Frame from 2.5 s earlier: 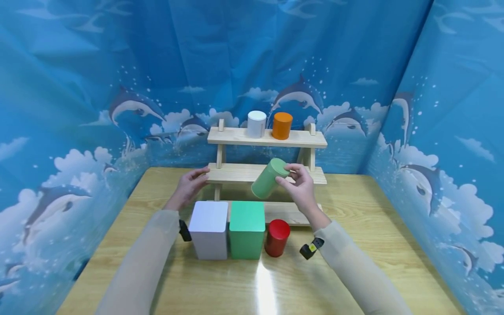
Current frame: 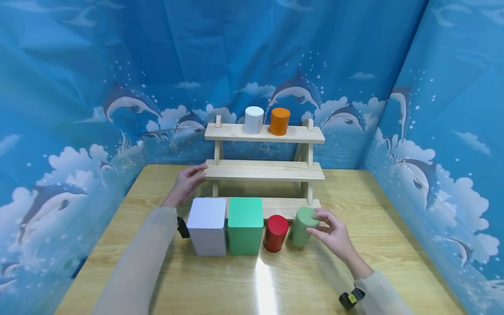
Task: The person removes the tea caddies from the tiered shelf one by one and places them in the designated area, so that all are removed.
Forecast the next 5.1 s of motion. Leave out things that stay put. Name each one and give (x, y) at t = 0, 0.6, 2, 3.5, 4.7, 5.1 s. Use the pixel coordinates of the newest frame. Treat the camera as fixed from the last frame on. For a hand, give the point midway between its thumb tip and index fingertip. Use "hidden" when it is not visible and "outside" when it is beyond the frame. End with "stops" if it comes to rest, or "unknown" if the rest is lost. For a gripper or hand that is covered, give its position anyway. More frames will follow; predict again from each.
right hand: (311, 225) (307, 231) (312, 221) (307, 191) (298, 162) (294, 152)

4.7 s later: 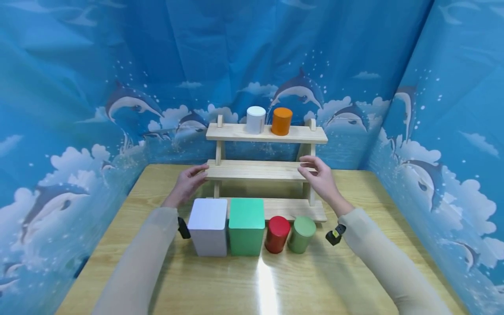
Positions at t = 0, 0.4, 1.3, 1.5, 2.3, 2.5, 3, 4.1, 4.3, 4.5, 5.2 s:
orange cylindrical tea caddy: (281, 122) (281, 122) (281, 122) (281, 122) (281, 122) (281, 122) (282, 124) (280, 129) (280, 134) (282, 137) (289, 152)
right hand: (300, 162) (296, 152) (291, 131) (290, 124) (283, 115) (283, 116) (284, 116) (285, 121) (286, 126) (288, 130) (297, 146)

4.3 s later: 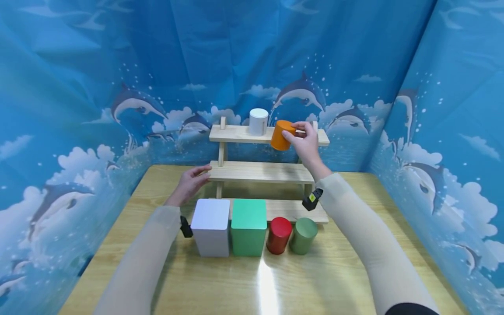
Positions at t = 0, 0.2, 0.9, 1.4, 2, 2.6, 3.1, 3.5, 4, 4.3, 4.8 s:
orange cylindrical tea caddy: (283, 136) (285, 139) (292, 153) (301, 165) (309, 176) (322, 189) (330, 207) (328, 223) (326, 233) (324, 238) (324, 239)
right hand: (288, 128) (290, 132) (299, 148) (309, 160) (318, 171) (333, 187) (341, 207) (337, 224) (332, 234) (331, 239) (332, 239)

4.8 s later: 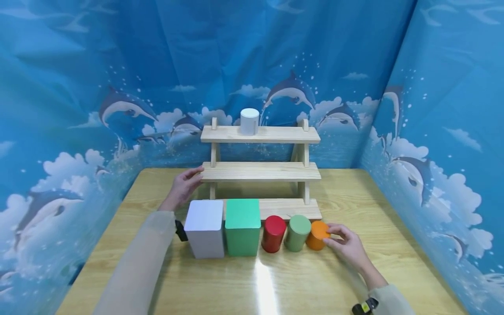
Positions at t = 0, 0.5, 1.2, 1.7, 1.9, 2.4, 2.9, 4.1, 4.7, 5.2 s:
right hand: (325, 235) (330, 224) (325, 212) (318, 201) (314, 197) (303, 182) (294, 169) (267, 144) (260, 130) (256, 121)

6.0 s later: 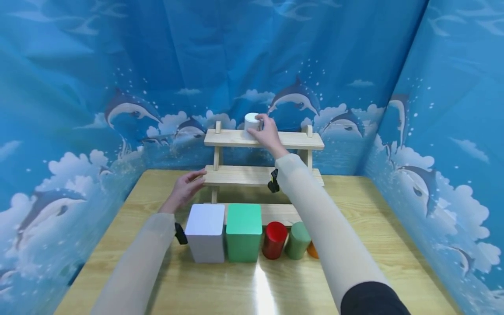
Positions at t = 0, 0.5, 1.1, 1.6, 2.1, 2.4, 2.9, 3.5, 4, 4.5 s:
white cylindrical tea caddy: (252, 126) (252, 127) (253, 126) (251, 129) (253, 138) (256, 144) (259, 150) (262, 157) (272, 166) (283, 177)
right hand: (251, 122) (252, 121) (253, 120) (252, 123) (255, 131) (258, 137) (262, 145) (268, 151) (278, 161) (291, 174)

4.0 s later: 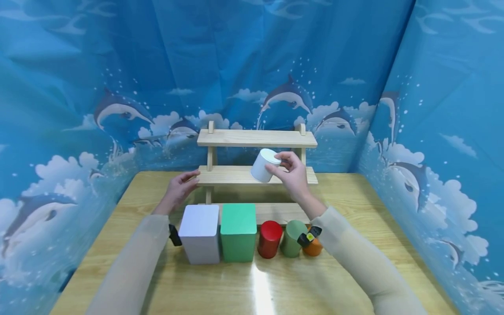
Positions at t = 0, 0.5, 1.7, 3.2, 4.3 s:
white cylindrical tea caddy: (265, 165) (277, 176) (322, 202) (340, 234) (335, 242)
right hand: (271, 161) (284, 173) (331, 202) (345, 235) (344, 237)

